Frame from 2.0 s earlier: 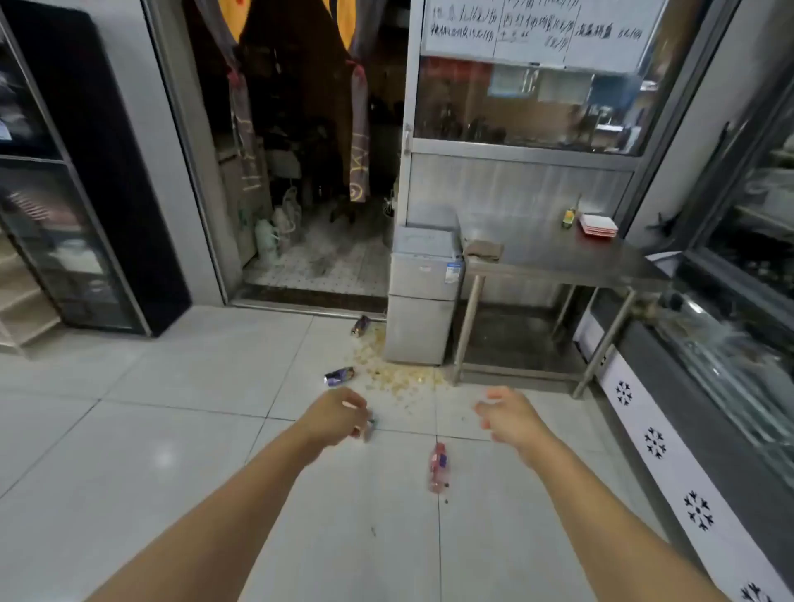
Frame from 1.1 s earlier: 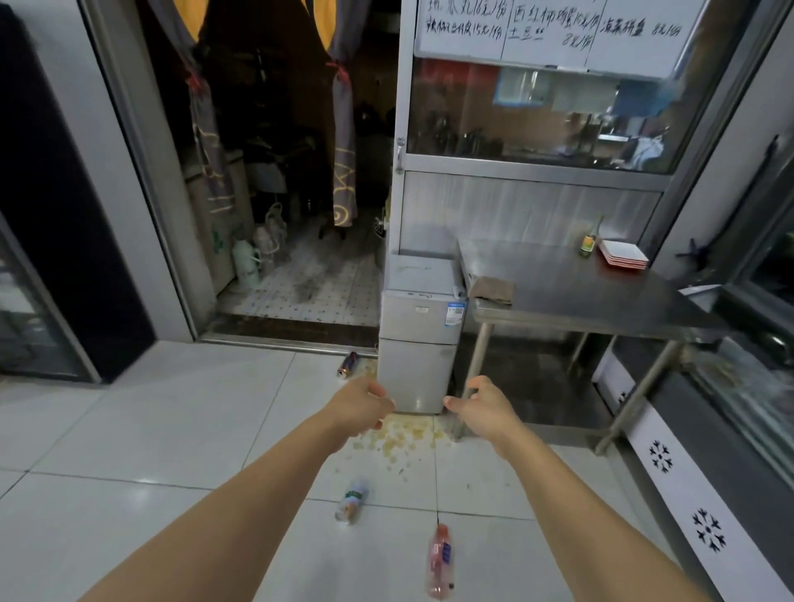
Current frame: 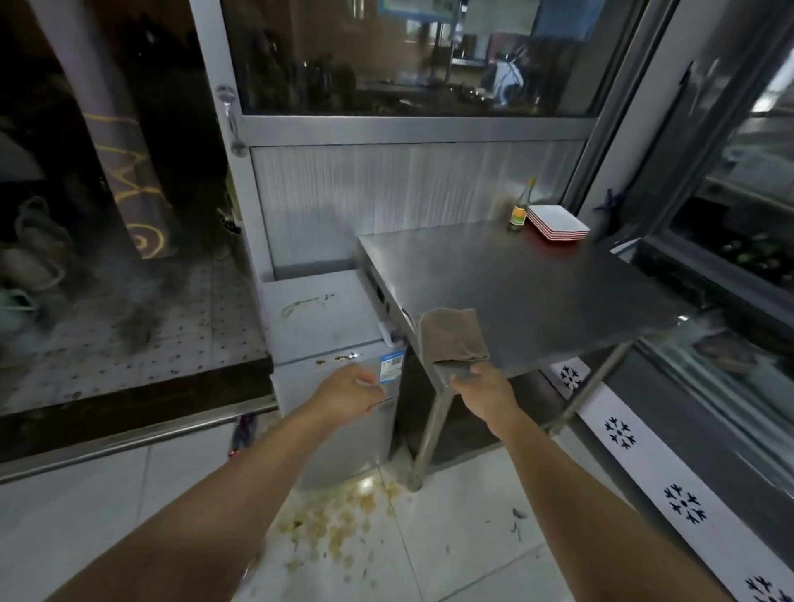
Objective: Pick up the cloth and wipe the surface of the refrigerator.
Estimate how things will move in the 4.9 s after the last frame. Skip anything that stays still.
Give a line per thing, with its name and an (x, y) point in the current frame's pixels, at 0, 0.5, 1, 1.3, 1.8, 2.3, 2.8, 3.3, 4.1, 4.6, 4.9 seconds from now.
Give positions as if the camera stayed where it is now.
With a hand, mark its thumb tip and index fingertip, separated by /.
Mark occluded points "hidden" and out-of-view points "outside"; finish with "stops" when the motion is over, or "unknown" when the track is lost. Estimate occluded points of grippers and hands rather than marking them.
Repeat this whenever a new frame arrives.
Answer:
gray-brown cloth: (452, 336) (448, 336) (402, 320) (311, 293) (272, 320) (328, 273) (326, 293) (361, 288) (288, 311) (279, 317) (275, 314)
left hand: (384, 388)/(379, 380) (402, 338)/(398, 334) (357, 325)/(353, 323) (286, 281)/(292, 287) (252, 316)/(256, 302) (282, 297)/(273, 282) (290, 319)/(276, 296) (302, 326)/(284, 298) (287, 338)/(266, 307) (265, 331)/(256, 301) (261, 333)/(255, 306)
right hand: (452, 378)/(463, 373) (464, 328)/(481, 332) (409, 295)/(410, 296) (315, 273)/(331, 255) (271, 313)/(281, 305) (333, 271)/(334, 258) (320, 299)/(319, 284) (354, 293)/(357, 279) (288, 320)/(279, 307) (281, 326)/(271, 317) (277, 322)/(267, 314)

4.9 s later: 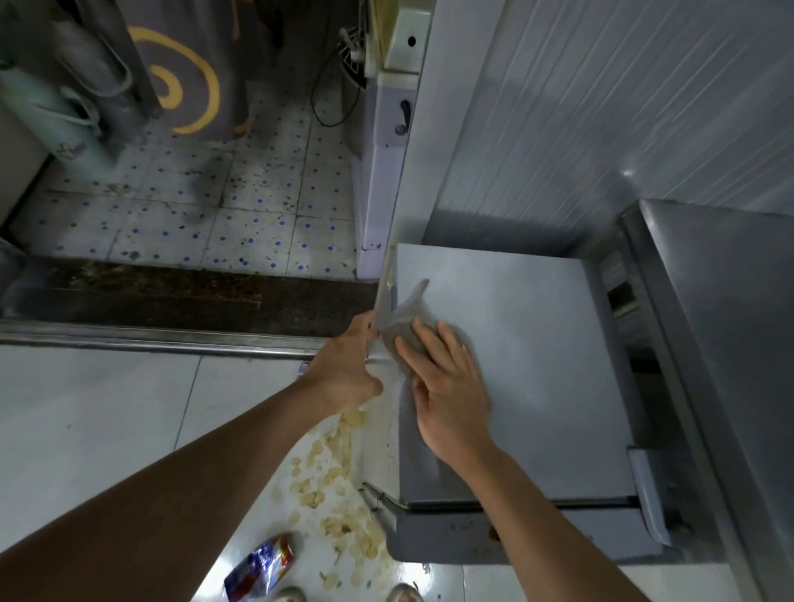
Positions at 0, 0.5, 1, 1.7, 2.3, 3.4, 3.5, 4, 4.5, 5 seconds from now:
gray-brown cloth: (413, 338) (532, 365) (591, 367) (602, 319) (581, 259) (452, 251) (484, 255) (401, 251) (391, 317) (427, 289)
left hand: (378, 382)/(378, 305) (430, 402)/(424, 329) (486, 350)/(483, 292) (501, 339)/(500, 285) (503, 340)/(503, 282) (441, 355)/(423, 290) (435, 366)/(416, 302) (416, 380)/(417, 324) (384, 395)/(379, 339) (406, 392)/(391, 317)
right hand: (419, 372)/(399, 340) (517, 395)/(525, 350) (570, 399)/(591, 363) (570, 334)/(598, 300) (566, 264)/(564, 252) (452, 262)/(442, 234) (487, 264)/(479, 235) (404, 262)/(388, 236) (401, 351)/(388, 344) (439, 312)/(426, 279)

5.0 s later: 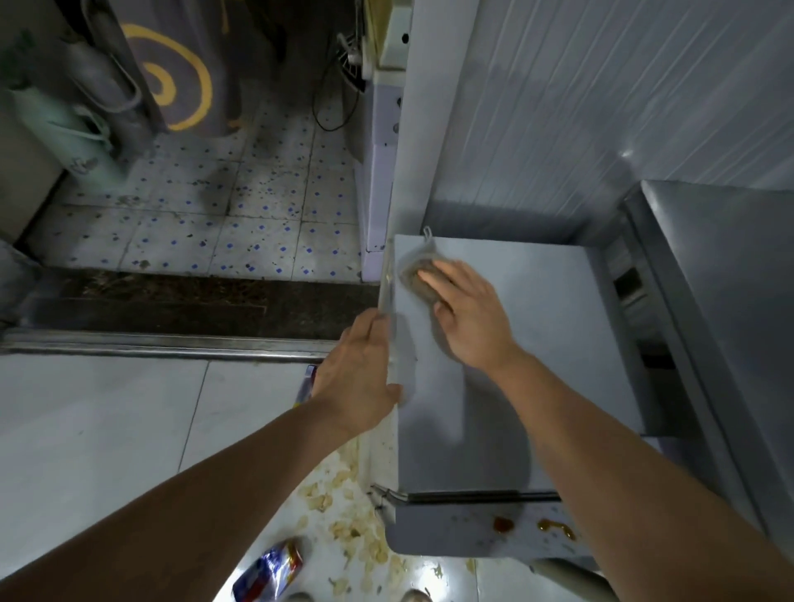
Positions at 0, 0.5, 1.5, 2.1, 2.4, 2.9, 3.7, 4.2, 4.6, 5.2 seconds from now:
gray-brown cloth: (424, 278) (530, 281) (615, 314) (627, 382) (494, 387) (440, 387) (397, 379) (483, 453) (619, 453) (623, 476)
left hand: (405, 382)/(388, 307) (451, 369)/(454, 317) (507, 370)/(522, 328) (436, 414)/(450, 364) (418, 429)/(428, 369) (385, 441)/(383, 365) (341, 476)/(333, 396) (391, 523)/(391, 443) (420, 521)/(432, 447) (434, 526)/(441, 452)
right hand: (437, 301)/(424, 269) (526, 302)/(529, 267) (591, 338)/(623, 302) (591, 409)/(632, 365) (493, 423)/(494, 372) (439, 429)/(439, 376) (386, 418)/(381, 366) (481, 490)/(480, 436) (617, 487)/(622, 436) (625, 523)/(631, 461)

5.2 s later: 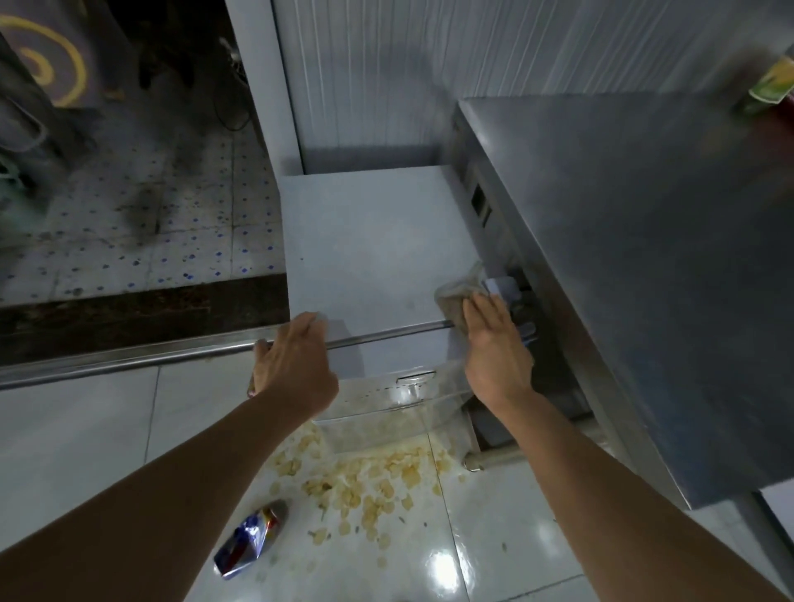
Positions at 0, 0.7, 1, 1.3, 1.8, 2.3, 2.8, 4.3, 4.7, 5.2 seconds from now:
gray-brown cloth: (465, 304) (502, 303) (495, 288) (452, 330) (438, 329) (300, 356) (386, 346) (410, 377) (468, 368) (335, 384)
left hand: (325, 366)/(325, 314) (386, 353)/(386, 301) (380, 359)/(380, 305) (321, 381)/(315, 323) (291, 398)/(285, 324) (284, 411)/(264, 337) (337, 407)/(330, 362) (292, 396)/(305, 375) (299, 410)/(298, 397) (289, 412)/(279, 400)
right hand: (472, 337)/(469, 292) (493, 341)/(511, 295) (487, 320)/(502, 274) (428, 355)/(447, 310) (433, 363)/(447, 319) (313, 388)/(307, 350) (390, 375)/(390, 341) (387, 385)/(411, 365) (445, 374)/(476, 360) (327, 389)/(315, 380)

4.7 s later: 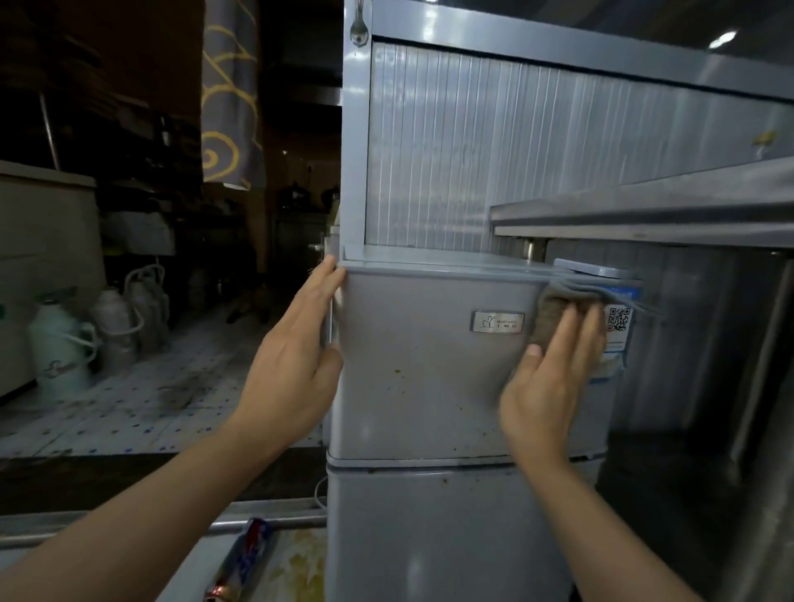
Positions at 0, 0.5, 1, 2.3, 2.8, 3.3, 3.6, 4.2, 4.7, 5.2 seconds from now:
gray-brown cloth: (567, 320) (390, 301) (383, 395) (601, 353) (553, 420) (535, 416) (513, 426) (508, 457) (567, 446) (414, 438)
left hand: (333, 344)/(348, 261) (316, 355)/(321, 273) (322, 411)/(311, 323) (376, 405)/(331, 338) (367, 440)/(325, 380) (368, 440)/(326, 379) (351, 449)/(326, 383) (349, 449)/(330, 395) stops
right hand: (536, 344)/(574, 303) (375, 331)/(367, 277) (381, 423)/(342, 385) (588, 372)/(620, 335) (516, 442)/(557, 409) (499, 435)/(542, 405) (517, 466)/(509, 420) (506, 489)/(501, 463) (559, 469)/(577, 433) (412, 471)/(413, 424)

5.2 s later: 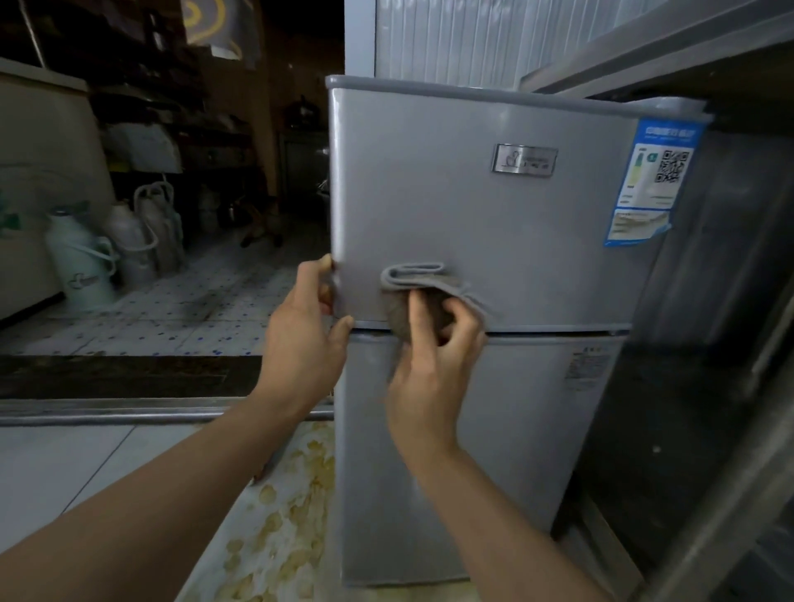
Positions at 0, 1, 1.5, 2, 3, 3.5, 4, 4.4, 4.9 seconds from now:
gray-brown cloth: (423, 303) (361, 335) (370, 339) (360, 329) (421, 365) (612, 377) (494, 405) (590, 418) (497, 438)
left hand: (349, 315)/(335, 256) (292, 365)/(281, 280) (294, 375)/(290, 290) (303, 382)/(297, 304) (365, 354)/(333, 345) (363, 372)/(335, 365) (358, 398)/(332, 389) (361, 400)/(334, 390) (348, 432)/(334, 416)
right hand: (420, 336)/(422, 286) (374, 349)/(353, 324) (386, 353)/(367, 322) (367, 343)/(337, 312) (436, 379)/(420, 352) (597, 396)/(629, 367) (474, 434)/(496, 393) (572, 435)/(607, 403) (488, 466)/(512, 420)

